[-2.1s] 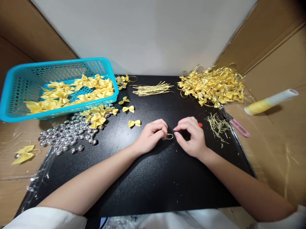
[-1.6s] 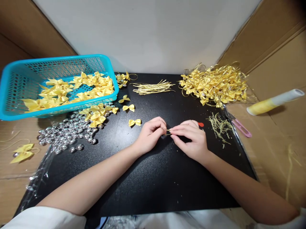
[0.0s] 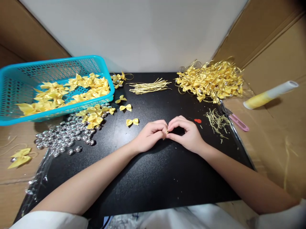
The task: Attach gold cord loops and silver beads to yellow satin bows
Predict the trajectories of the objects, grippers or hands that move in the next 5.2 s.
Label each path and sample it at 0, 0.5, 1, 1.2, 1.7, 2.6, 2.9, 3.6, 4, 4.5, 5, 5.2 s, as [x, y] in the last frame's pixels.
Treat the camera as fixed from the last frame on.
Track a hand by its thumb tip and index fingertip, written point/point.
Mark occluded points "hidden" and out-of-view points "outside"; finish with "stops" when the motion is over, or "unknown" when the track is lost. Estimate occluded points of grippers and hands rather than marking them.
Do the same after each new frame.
gold cord: [167, 132] [168, 131] [170, 132] [170, 132] [167, 132] [167, 131] [170, 130] [169, 130] [172, 129] [174, 129] stops
pink thread snips: [237, 120] [237, 120] [237, 120] [237, 120] [237, 120] [237, 120] [237, 120] [237, 120] [237, 120] [236, 120] [244, 115] [189, 136]
left hand: [166, 134]/[162, 142] [169, 130]/[165, 136] [171, 132]/[170, 136] [170, 131]/[168, 134] [172, 133]/[170, 137] [172, 133]/[171, 134] [170, 131]/[169, 135] [170, 130]/[167, 135] [170, 132]/[168, 135] [172, 130]/[171, 133] [173, 129]/[172, 131] [172, 127]/[171, 129]
right hand: [165, 134]/[168, 134] [168, 132]/[172, 133] [170, 133]/[175, 132] [170, 136]/[174, 133] [171, 135]/[173, 132] [172, 131]/[171, 132] [176, 130]/[176, 131] [173, 133]/[176, 127] [180, 127]/[180, 124] [233, 123]/[240, 123] [239, 122]/[235, 126] [196, 133]/[190, 143]

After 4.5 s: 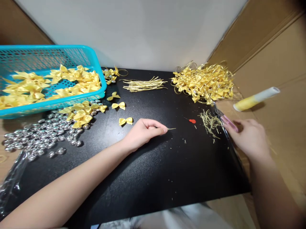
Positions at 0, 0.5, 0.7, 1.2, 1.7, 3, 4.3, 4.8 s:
gold cord: [170, 129] [170, 128] [170, 127] [169, 126] [170, 128] [170, 128] hidden [170, 159]
pink thread snips: [227, 121] [236, 118] [185, 137] [177, 143] [175, 139] [222, 119] [234, 124] [234, 124]
left hand: [168, 130]/[167, 133] [169, 129]/[167, 131] [168, 128]/[166, 130] [167, 126]/[166, 129] [168, 128]/[166, 131] [169, 128]/[167, 131] [210, 217]/[208, 218] [189, 204]/[181, 207]
right hand: [224, 124]/[230, 125] [231, 123]/[227, 127] [191, 134]/[185, 143] [179, 139]/[173, 151] [178, 136]/[171, 147] [221, 123]/[219, 125] [176, 164]/[167, 163] [169, 148]/[166, 149]

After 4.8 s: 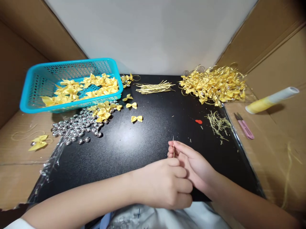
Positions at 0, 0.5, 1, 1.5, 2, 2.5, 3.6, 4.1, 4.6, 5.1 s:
gold cord: [174, 153] [179, 152] [180, 153] [181, 152] [180, 155] [180, 152] [180, 156] stops
thin sewing needle: [174, 141] [179, 127] [177, 127] [174, 128] [175, 131] [176, 135] hidden hidden [178, 139] [176, 138]
yellow satin bow: [137, 119] [137, 119] [137, 118] [167, 127] [170, 132] [169, 129] [172, 136] [173, 139] [175, 133] [174, 132]
left hand: [191, 197]/[183, 198] [177, 175]/[183, 171] [137, 119]/[136, 119] [171, 129]/[169, 127] [172, 133]/[163, 134] [172, 132]/[166, 127] [169, 130]/[173, 124] [173, 142]/[173, 140] [170, 138]/[168, 136] [172, 138]/[170, 136]
right hand: [173, 141]/[171, 144] [180, 127]/[179, 132] [182, 126]/[182, 127] [179, 129]/[178, 130] [174, 138]/[175, 145] [179, 136]/[179, 141] [176, 143]/[177, 149] [181, 145]/[180, 153] [180, 142]/[182, 148] [178, 140]/[188, 152]

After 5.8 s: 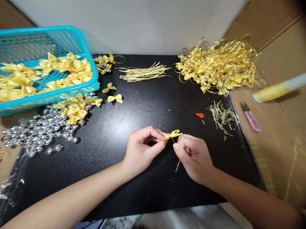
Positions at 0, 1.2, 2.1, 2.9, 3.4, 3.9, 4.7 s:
left hand: [167, 141]/[166, 143] [173, 142]/[171, 132] [171, 142]/[164, 142] [170, 142]/[165, 144] [169, 143]/[167, 148] [169, 141]/[167, 145] [168, 141]/[166, 145]
right hand: [176, 144]/[190, 159] [173, 144]/[174, 154] [175, 148]/[183, 163] [173, 146]/[185, 159] [173, 146]/[183, 160] [172, 147]/[184, 161] [172, 144]/[181, 160]

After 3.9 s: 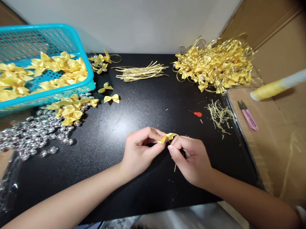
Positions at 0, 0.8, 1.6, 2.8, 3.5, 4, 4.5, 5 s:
gold cord: [175, 166] [176, 165] [176, 165] [176, 165] [176, 164] [175, 161] [175, 159] [177, 131]
yellow satin bow: [167, 137] [167, 137] [167, 136] [167, 137] [169, 139] [168, 141] [169, 146] [169, 139]
left hand: [167, 141]/[164, 145] [166, 141]/[164, 145] [166, 140]/[164, 145] [166, 141]/[164, 146] [166, 143]/[165, 148] [166, 143]/[166, 147] [167, 145]/[170, 149] [167, 139]/[164, 142]
right hand: [171, 146]/[182, 161] [170, 144]/[180, 159] [171, 145]/[180, 161] [170, 143]/[181, 159] [169, 142]/[174, 155] [170, 140]/[170, 147] [171, 137]/[170, 141] [195, 114]/[194, 116]

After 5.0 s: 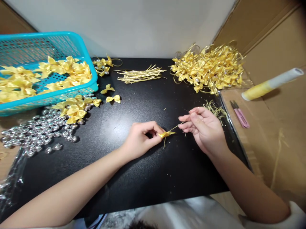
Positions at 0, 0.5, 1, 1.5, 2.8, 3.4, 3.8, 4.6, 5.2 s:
gold cord: [174, 128] [183, 122] [181, 125] [174, 123] [165, 132] [163, 132] [162, 132] [147, 130] [155, 131]
thin sewing needle: [190, 120] [214, 100] [208, 103] [191, 114] [163, 138] hidden hidden [137, 126] hidden
yellow satin bow: [166, 134] [168, 140] [167, 137] [158, 129] [158, 129] [158, 129] [158, 129] [160, 131] [159, 131]
silver bead: hidden hidden hidden hidden [147, 134] [161, 139] [163, 141] [165, 134] [162, 133]
left hand: [165, 136]/[162, 139] [167, 141]/[164, 144] [165, 139]/[164, 141] [147, 123]/[147, 123] [146, 137]/[145, 132] [167, 146]/[167, 138] [163, 142]/[167, 142] [134, 129]/[137, 131] [154, 129]/[154, 131]
right hand: [190, 112]/[189, 114] [203, 102]/[205, 100] [201, 106]/[201, 104] [187, 119]/[186, 116] [168, 139]/[166, 141] [167, 141]/[165, 146] [162, 147]/[163, 142] [162, 136]/[158, 132] [164, 135]/[159, 132]

